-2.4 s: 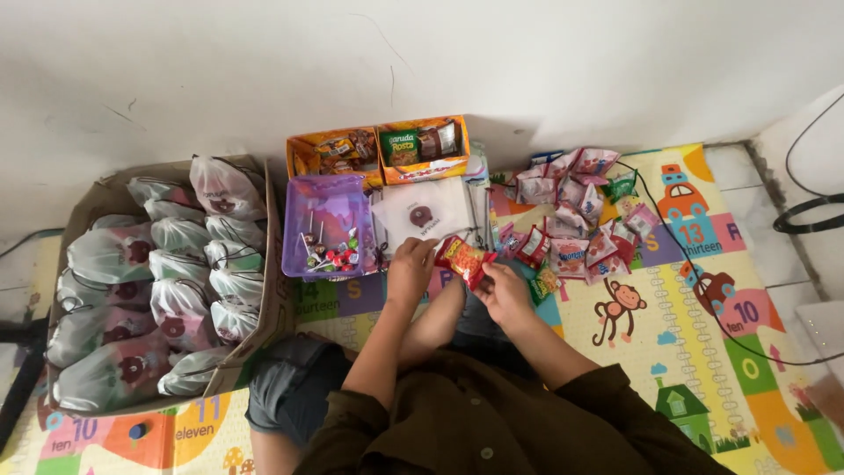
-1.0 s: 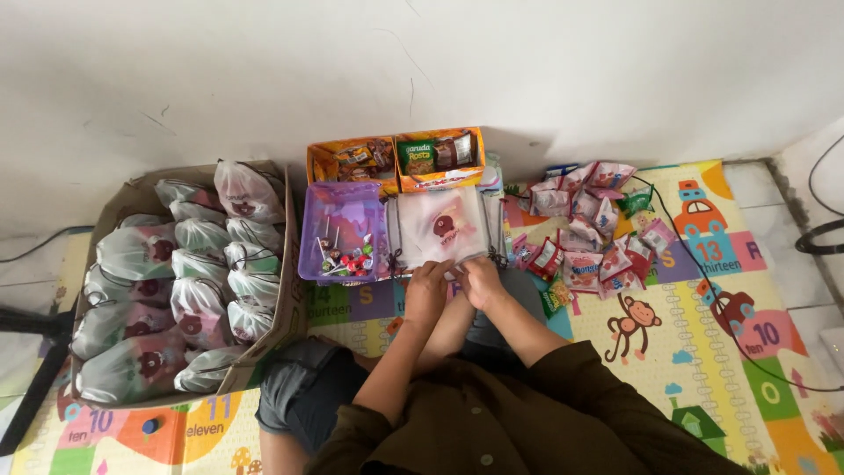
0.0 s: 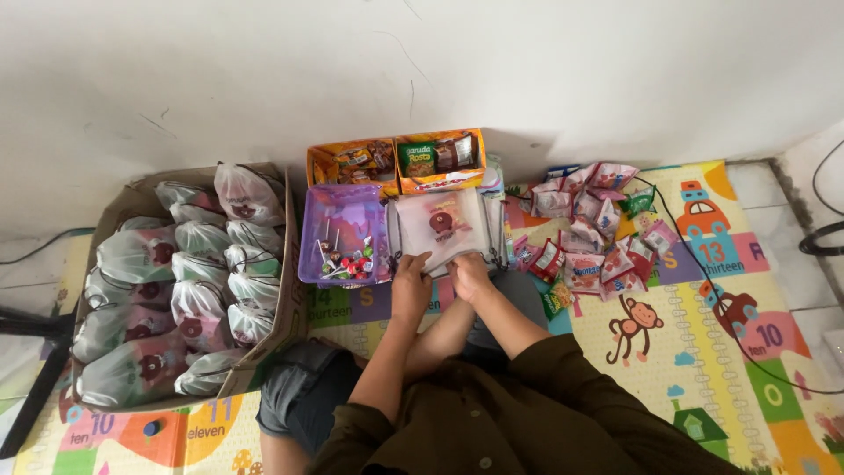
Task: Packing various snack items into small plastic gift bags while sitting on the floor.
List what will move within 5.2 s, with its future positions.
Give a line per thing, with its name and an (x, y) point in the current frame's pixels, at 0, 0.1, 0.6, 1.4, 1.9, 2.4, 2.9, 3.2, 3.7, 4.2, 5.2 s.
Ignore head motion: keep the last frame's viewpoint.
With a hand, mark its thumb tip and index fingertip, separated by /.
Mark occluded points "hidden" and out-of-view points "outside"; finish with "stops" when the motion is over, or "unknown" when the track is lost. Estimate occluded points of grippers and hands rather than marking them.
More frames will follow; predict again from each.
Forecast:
pink panda snack packet: hidden hidden hidden hidden hidden hidden hidden hidden hidden (536, 229) (457, 261)
left hand: (425, 279)/(431, 255) (424, 278)/(430, 255) (431, 267)/(431, 251) (513, 244)/(509, 214) (516, 243)/(517, 215) (528, 252)/(533, 226) (533, 254)/(538, 231) (527, 256)/(531, 236) (533, 255)/(536, 233) (504, 229)/(507, 223) (419, 263)/(422, 241)
right hand: (448, 253)/(448, 252) (439, 258)/(439, 261) (480, 263)/(468, 250) (588, 253)/(589, 242) (574, 265)/(573, 249) (577, 275)/(577, 267) (579, 232)/(604, 211) (590, 233)/(589, 235) (584, 225)/(589, 209) (546, 267)/(544, 253) (478, 266)/(480, 250)

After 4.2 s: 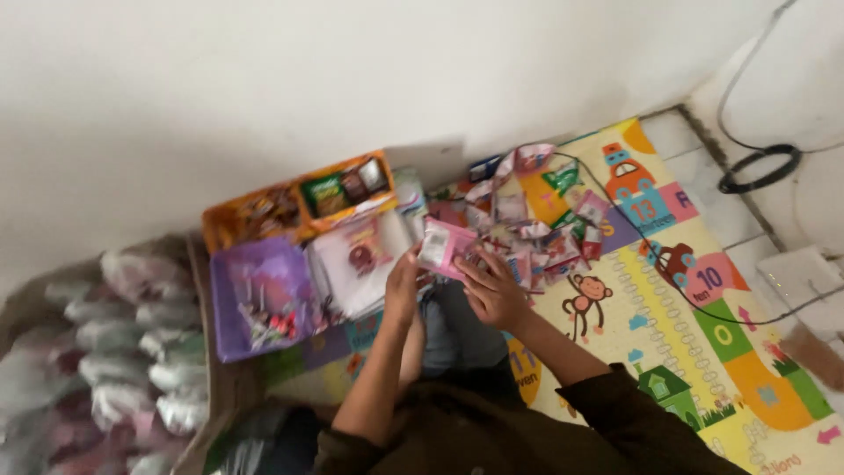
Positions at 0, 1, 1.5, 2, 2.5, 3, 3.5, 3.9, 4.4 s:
red and yellow snack packet: (367, 247) (367, 247) (367, 247) (367, 247) (367, 247) (367, 247) (359, 247) (357, 247) (344, 246)
pink panda snack packet: (447, 248) (371, 309) (381, 324) (401, 320) (397, 298) (383, 278) (371, 279) (360, 282) (345, 278)
left hand: (416, 256)/(421, 246) (330, 324)/(326, 301) (357, 320)/(354, 319) (357, 320)/(356, 305) (373, 313)/(374, 305) (366, 305)/(346, 293) (351, 276)/(338, 270) (362, 276)/(354, 272) (335, 275)/(346, 270)
right hand: (464, 286)/(459, 272) (394, 307)/(394, 288) (402, 325)/(412, 323) (419, 317)/(431, 319) (403, 295)/(411, 294) (396, 287)/(391, 279) (401, 282)/(402, 271) (386, 301)/(382, 298) (390, 313)/(386, 321)

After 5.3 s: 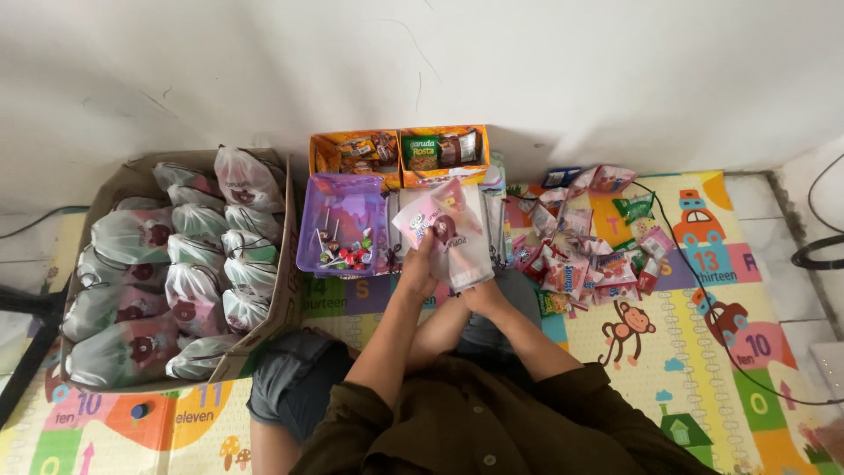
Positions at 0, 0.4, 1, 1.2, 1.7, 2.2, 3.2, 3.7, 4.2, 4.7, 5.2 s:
translucent drawstring gift bag with bear print: (444, 231) (435, 235) (438, 218) (435, 223) (428, 219) (434, 235) (434, 235) (434, 235) (437, 220) stops
pink panda snack packet: (421, 223) (409, 223) (406, 213) (404, 214) (405, 213) (414, 219) stops
small orange wrapped snack bar: hidden hidden hidden hidden hidden hidden (433, 225) (476, 237) (474, 290) (465, 271) (452, 236)
left hand: (427, 225)/(433, 231) (427, 226)/(423, 231) (453, 246)/(434, 219) (451, 246)/(434, 219) (452, 250)/(438, 222) (431, 234)/(417, 202) (413, 227)/(410, 221) (443, 250)/(438, 237) (441, 267)/(451, 241) (446, 265)/(454, 239) (451, 269)/(458, 248)
right hand: (449, 275)/(452, 274) (472, 258)/(467, 240) (451, 224)/(440, 221) (448, 229)/(447, 218) (426, 178)/(423, 166) (369, 145)/(370, 144) (459, 232)/(464, 220) (489, 241)/(496, 242) (487, 295)/(492, 294) (467, 270)/(471, 271) (460, 252)/(470, 249)

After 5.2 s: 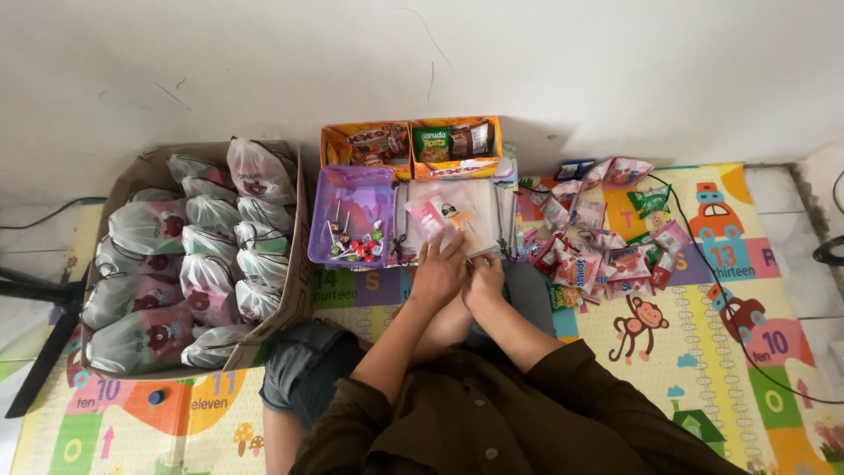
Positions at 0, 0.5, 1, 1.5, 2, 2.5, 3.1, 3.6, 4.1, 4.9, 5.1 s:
pink panda snack packet: (427, 216) (427, 216) (427, 216) (427, 216) (427, 216) (427, 216) (424, 194) stops
small orange wrapped snack bar: (464, 232) (465, 225) (464, 223) (467, 224) (469, 221) (469, 204) (452, 188) (458, 197) stops
left hand: (463, 266)/(470, 244) (461, 264)/(468, 239) (463, 256)/(467, 233) (462, 256)/(468, 232) (466, 259)/(470, 235) (476, 262)/(481, 241) (460, 231)/(449, 203) (456, 236)/(446, 213) (350, 233)/(337, 209) (335, 234)/(319, 212) (346, 234)/(324, 214)
right hand: (472, 248)/(482, 246) (470, 253)/(465, 255) (463, 259)/(461, 248) (456, 267)/(455, 253) (452, 260)/(454, 256) (456, 257)/(457, 255) (453, 244)/(456, 245) (467, 262)/(461, 255) (382, 221)/(377, 217) (352, 230)/(358, 219) (368, 220)/(369, 217)

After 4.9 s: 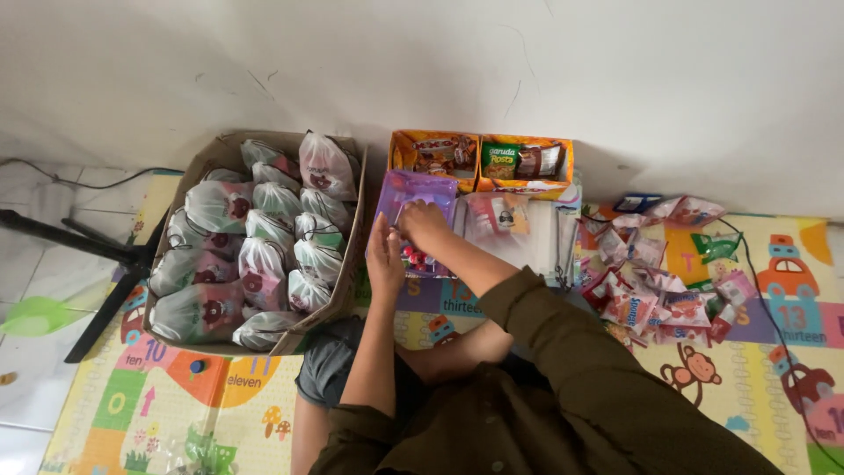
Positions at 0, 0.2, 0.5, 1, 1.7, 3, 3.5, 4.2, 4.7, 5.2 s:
translucent drawstring gift bag with bear print: (497, 223) (497, 223) (497, 223) (497, 223) (506, 227) (510, 231) (507, 224) (515, 232) (515, 236) (523, 237)
lollipop with white stick: hidden (399, 231) (455, 261) (510, 291) (505, 273) hidden hidden hidden hidden hidden
left hand: (391, 235)/(379, 211) (401, 237)/(382, 214) (456, 265)/(454, 247) (498, 287)/(502, 260) (497, 269)/(511, 225) (522, 267)/(525, 241) (522, 269)/(526, 240) (482, 246)/(505, 217) (487, 249)/(482, 242) (506, 238)/(496, 231)
right hand: (402, 232)/(410, 222) (424, 226)/(424, 223) (476, 270)/(477, 272) (524, 310)/(526, 305) (506, 278)/(507, 268) (529, 254)/(520, 253) (496, 237)/(494, 236) (511, 261)/(511, 247) (518, 260)/(540, 221) (524, 252)/(533, 230)

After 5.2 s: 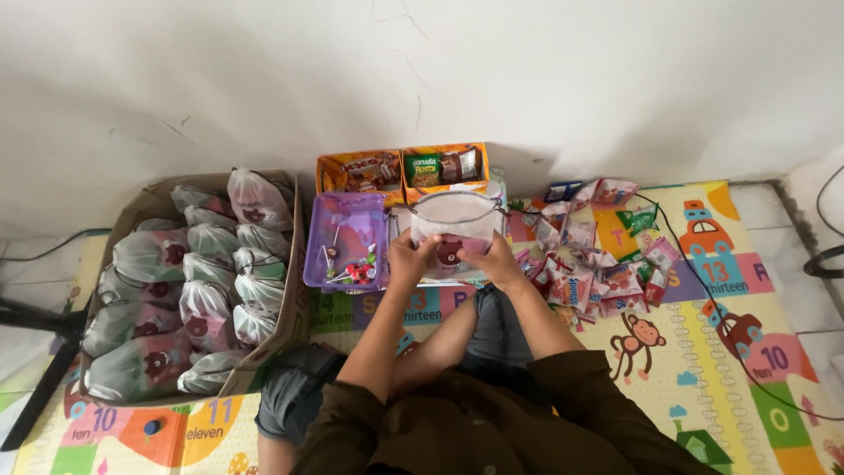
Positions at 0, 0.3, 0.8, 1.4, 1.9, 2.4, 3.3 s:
translucent drawstring gift bag with bear print: (452, 237) (448, 244) (443, 240) (439, 243) (443, 241) (447, 241) (443, 209)
left hand: (441, 242)/(431, 237) (432, 231)/(426, 232) (417, 226)/(412, 213) (383, 222)/(392, 219) (357, 211)/(369, 216) (444, 225)/(442, 213) (438, 240)/(417, 196)
right hand: (457, 252)/(463, 230) (466, 231)/(468, 236) (476, 223)/(482, 210) (501, 214)/(505, 211) (538, 209)/(545, 209) (458, 264)/(473, 206) (447, 246)/(455, 216)

